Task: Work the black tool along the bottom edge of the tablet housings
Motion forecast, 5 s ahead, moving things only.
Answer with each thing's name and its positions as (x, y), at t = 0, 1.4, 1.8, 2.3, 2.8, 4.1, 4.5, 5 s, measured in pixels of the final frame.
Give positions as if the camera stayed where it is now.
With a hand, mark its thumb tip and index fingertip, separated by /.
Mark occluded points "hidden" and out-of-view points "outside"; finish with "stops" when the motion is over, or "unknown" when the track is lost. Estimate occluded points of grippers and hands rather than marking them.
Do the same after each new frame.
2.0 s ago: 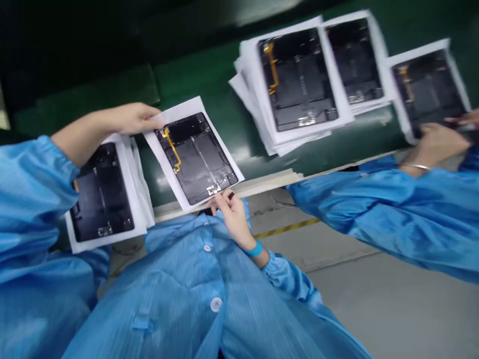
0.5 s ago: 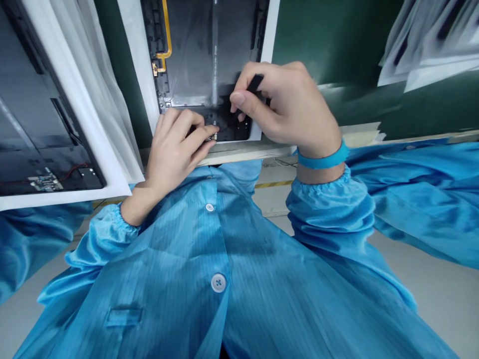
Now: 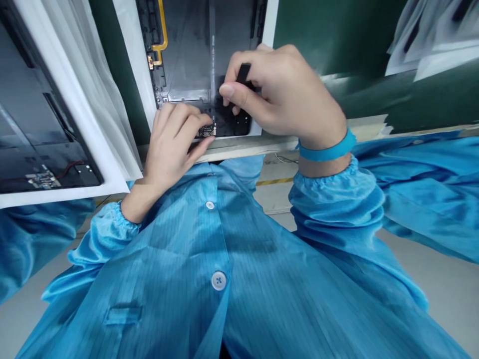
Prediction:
thin black tool: (240, 80) (269, 88) (274, 101) (263, 111) (261, 113) (260, 111) stops
left hand: (214, 136)/(211, 124) (211, 136)/(218, 127) (211, 133)/(214, 126) (216, 147)/(225, 130) unknown
right hand: (208, 96)/(223, 106) (249, 87)/(247, 107) (258, 99)/(255, 114) (250, 108)/(235, 122) (249, 110)/(240, 128) (248, 110)/(236, 124) (248, 110)/(235, 124) (244, 110)/(233, 124)

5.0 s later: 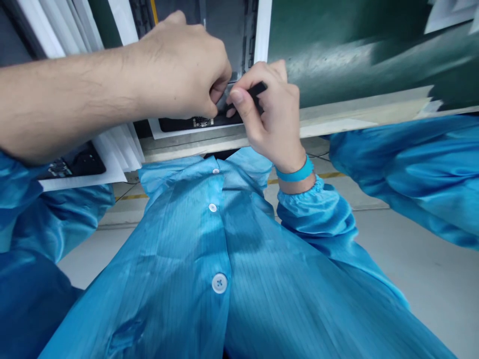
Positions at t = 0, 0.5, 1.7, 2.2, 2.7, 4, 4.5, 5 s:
black tablet housing on white sheet: (221, 25) (221, 25) (221, 25) (221, 25) (221, 25) (184, 56) hidden hidden
thin black tool: (249, 94) (251, 90) (254, 89) (263, 82) (280, 74) hidden hidden hidden
left hand: (219, 98)/(200, 104) (218, 101)/(199, 106) (218, 153)/(217, 117) (222, 150)/(221, 114) (224, 142)/(226, 108) outside unknown
right hand: (232, 92)/(228, 111) (233, 89)/(229, 110) (240, 79)/(233, 106) (251, 71)/(240, 101) (272, 54)/(251, 90) (257, 166)/(222, 174) (333, 120)/(266, 141) unknown

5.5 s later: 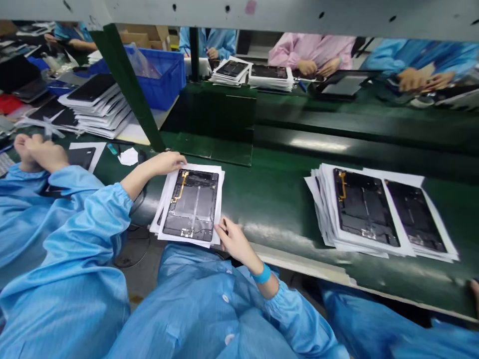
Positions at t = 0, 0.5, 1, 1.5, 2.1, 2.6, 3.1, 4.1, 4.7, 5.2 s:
black tablet housing on white sheet: (365, 206) (365, 206) (365, 206) (365, 206) (365, 202) (365, 209) (354, 214) (252, 206) stops
thin black tool: (223, 225) (230, 227) (320, 256) (365, 267) (385, 268) (400, 275) (410, 276) (294, 239) (281, 226) (287, 230)
left hand: (181, 165)/(185, 165) (202, 154)/(201, 153) (335, 168)/(329, 161) (338, 158)/(330, 159) (338, 160)/(331, 164) (325, 167)/(319, 169) (344, 184)/(316, 179) (250, 180)/(249, 175) (256, 247)/(257, 237) (249, 242)/(259, 238)
right hand: (212, 225)/(222, 231) (218, 226)/(229, 234) (319, 247)/(299, 257) (366, 256)/(338, 265) (384, 255)/(354, 263) (399, 260)/(371, 269) (389, 253)/(386, 275) (297, 231)/(282, 241) (278, 221)/(271, 231) (285, 225)/(275, 234)

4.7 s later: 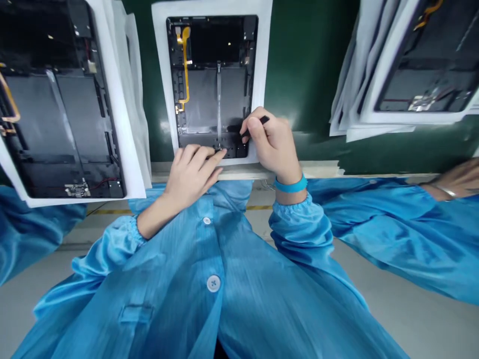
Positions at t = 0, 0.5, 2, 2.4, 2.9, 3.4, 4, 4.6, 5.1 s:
thin black tool: (258, 124) (269, 129) (254, 143) (256, 143) (257, 143) (253, 143) (252, 144) (260, 136) (263, 134)
left hand: (219, 167)/(223, 150) (213, 160)/(227, 150) (209, 160)/(223, 155) (212, 158)/(224, 155) (211, 161)/(223, 155) (208, 158)/(220, 149) (210, 161)/(222, 155) (213, 157)/(217, 151) (215, 155)/(227, 150)
right hand: (252, 117)/(243, 137) (265, 122)/(248, 140) (249, 139)/(232, 149) (250, 141)/(234, 150) (249, 139)/(236, 152) (246, 141)/(234, 152) (244, 141)/(236, 152) (250, 134)/(240, 145) (256, 131)/(244, 142)

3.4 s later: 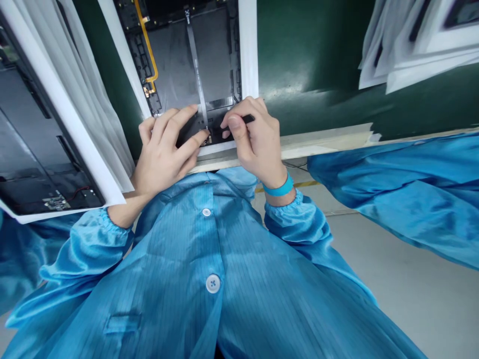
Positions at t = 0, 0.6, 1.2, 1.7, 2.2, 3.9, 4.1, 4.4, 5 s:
thin black tool: (242, 121) (240, 122) (249, 110) (254, 106) (262, 104) hidden (270, 98) (260, 104) (260, 103)
left hand: (195, 148)/(208, 135) (199, 150)/(212, 141) (201, 146)/(206, 137) (202, 143)/(216, 134) (211, 146)/(222, 133) (217, 182)/(224, 157) (229, 211)/(218, 169) (220, 123)/(212, 126) (214, 119)/(213, 125)
right hand: (230, 120)/(222, 135) (227, 120)/(224, 136) (233, 109)/(228, 125) (241, 103)/(233, 121) (250, 100)/(231, 119) unknown

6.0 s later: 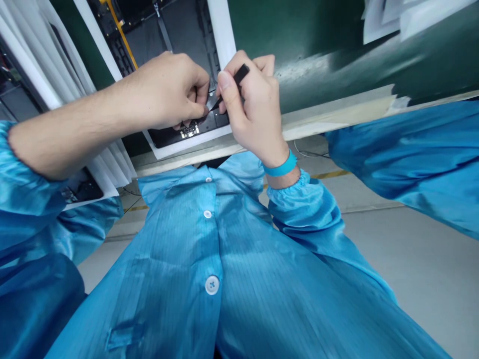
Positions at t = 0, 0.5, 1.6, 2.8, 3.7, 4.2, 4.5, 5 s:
left hand: (203, 106)/(196, 117) (204, 106)/(196, 117) (202, 106)/(197, 116) (198, 111)/(196, 114) (209, 150)/(208, 118) (205, 145)/(213, 113) (203, 143)/(215, 114) (206, 143)/(215, 116)

